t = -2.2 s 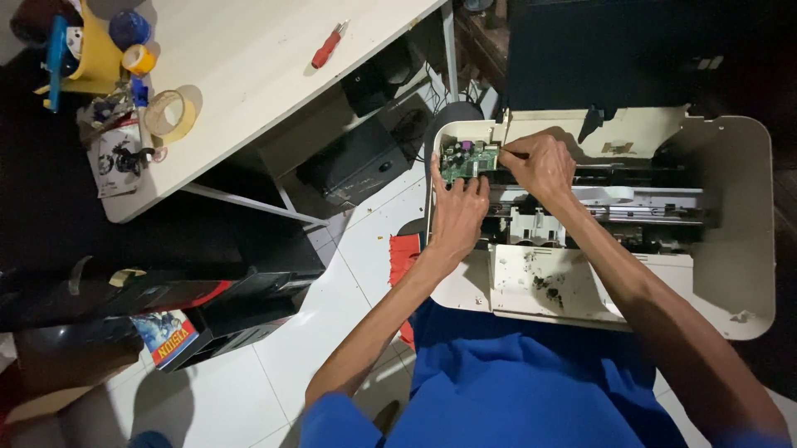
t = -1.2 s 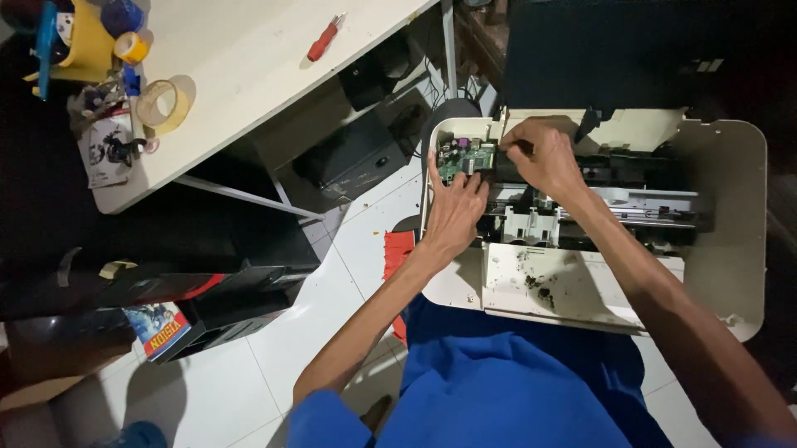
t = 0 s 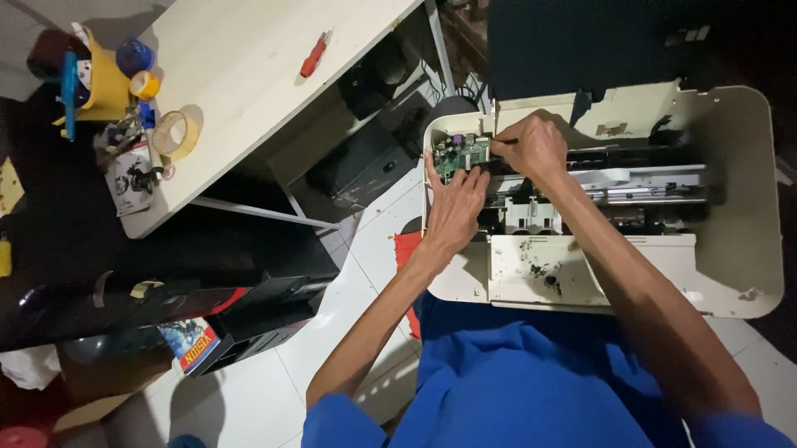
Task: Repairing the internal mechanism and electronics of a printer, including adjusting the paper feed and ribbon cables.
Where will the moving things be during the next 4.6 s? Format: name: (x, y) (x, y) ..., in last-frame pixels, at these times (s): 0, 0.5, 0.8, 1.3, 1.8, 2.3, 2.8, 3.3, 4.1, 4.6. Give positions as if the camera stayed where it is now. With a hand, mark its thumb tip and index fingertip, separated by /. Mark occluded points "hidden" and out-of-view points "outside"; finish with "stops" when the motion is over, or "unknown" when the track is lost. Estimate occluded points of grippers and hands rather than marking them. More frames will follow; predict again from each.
left hand: (471, 206)/(486, 175) (469, 205)/(485, 177) (470, 208)/(485, 177) (481, 211)/(487, 173) (490, 207)/(488, 171) (499, 209)/(491, 165) (507, 179)/(490, 157) (519, 172)/(479, 167) (488, 172)/(475, 165) (477, 166)/(483, 169)
right hand: (495, 141)/(496, 140) (493, 142)/(495, 143) (492, 140)/(496, 147) (498, 148)/(492, 141) (500, 146)/(498, 137) (505, 149)/(501, 146) (511, 148)/(505, 145) (511, 152)/(505, 147) (503, 146)/(497, 142) (507, 155)/(497, 144)

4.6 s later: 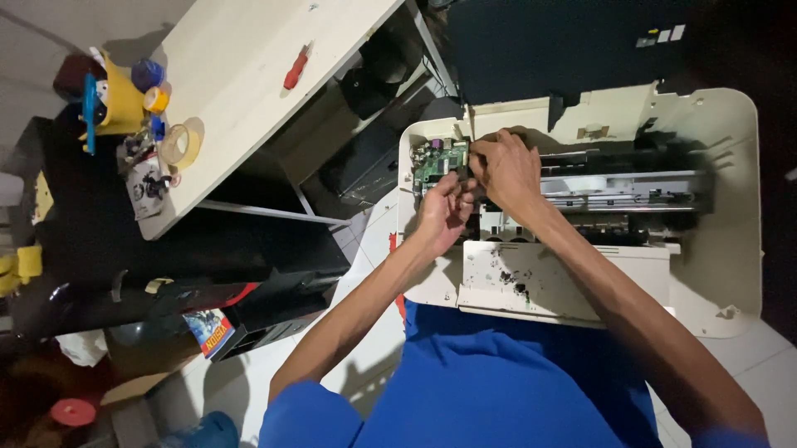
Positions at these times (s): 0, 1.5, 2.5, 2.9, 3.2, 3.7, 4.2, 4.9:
left hand: (454, 176)/(460, 179) (458, 174)/(456, 177) (459, 181)/(459, 171) (461, 184)/(456, 173) (463, 184)/(455, 172) (464, 186)/(452, 174) (468, 198)/(451, 175) (449, 223)/(448, 177)

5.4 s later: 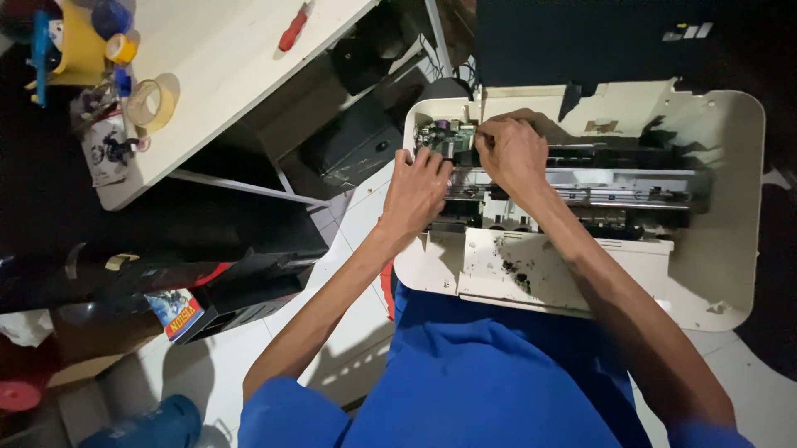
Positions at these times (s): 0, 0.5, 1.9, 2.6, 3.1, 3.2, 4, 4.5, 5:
right hand: (479, 135)/(478, 134) (475, 137)/(488, 133) (477, 138)/(475, 128) (476, 141)/(478, 128) (473, 131)/(468, 120) (470, 127)/(468, 122) stops

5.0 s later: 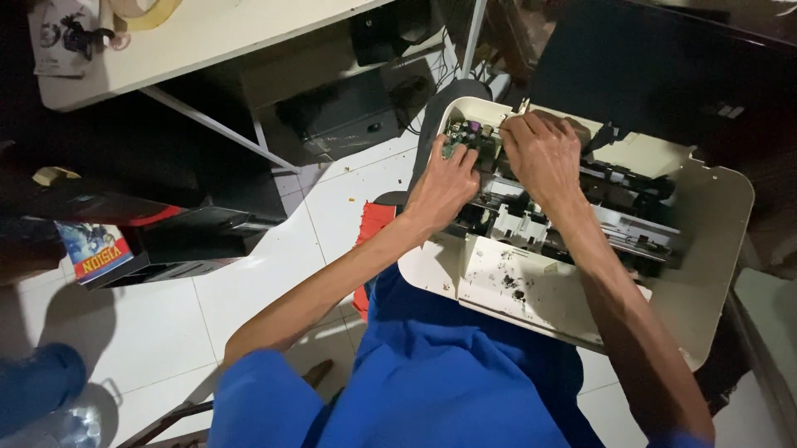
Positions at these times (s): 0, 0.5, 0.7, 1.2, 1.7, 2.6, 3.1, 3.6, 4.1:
left hand: (461, 183)/(467, 178) (469, 172)/(470, 173) (460, 200)/(472, 168) (426, 108)/(432, 94) (442, 125)/(444, 108) (449, 200)/(451, 168) (437, 184)/(447, 153) (438, 190)/(444, 163) (438, 189)/(439, 175)
right hand: (505, 131)/(505, 128) (507, 144)/(503, 136) (507, 144)/(503, 135) (503, 138)/(503, 133) (504, 139)/(503, 132) (629, 251)/(630, 198) (608, 256)/(618, 211) (630, 240)/(622, 206) (612, 254)/(614, 208)

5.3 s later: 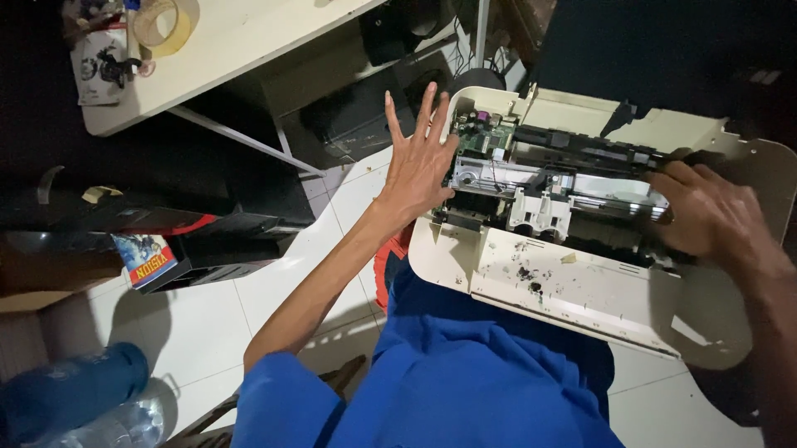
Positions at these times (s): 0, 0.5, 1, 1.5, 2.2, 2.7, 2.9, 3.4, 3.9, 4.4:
left hand: (454, 190)/(448, 148) (448, 195)/(446, 153) (442, 156)/(457, 133) (444, 172)/(457, 140) (450, 191)/(444, 155) (450, 190)/(446, 166) (449, 192)/(448, 167) (450, 188)/(446, 170) (448, 157)/(450, 129) (454, 183)/(460, 147)
right hand: (649, 221)/(647, 179) (648, 223)/(649, 176) (654, 232)/(651, 190) (653, 235)/(648, 188) (654, 233)/(649, 191) (652, 229)/(649, 197) (652, 227)/(646, 194) (655, 231)/(652, 199) (657, 230)/(652, 191) (653, 228)/(655, 202)

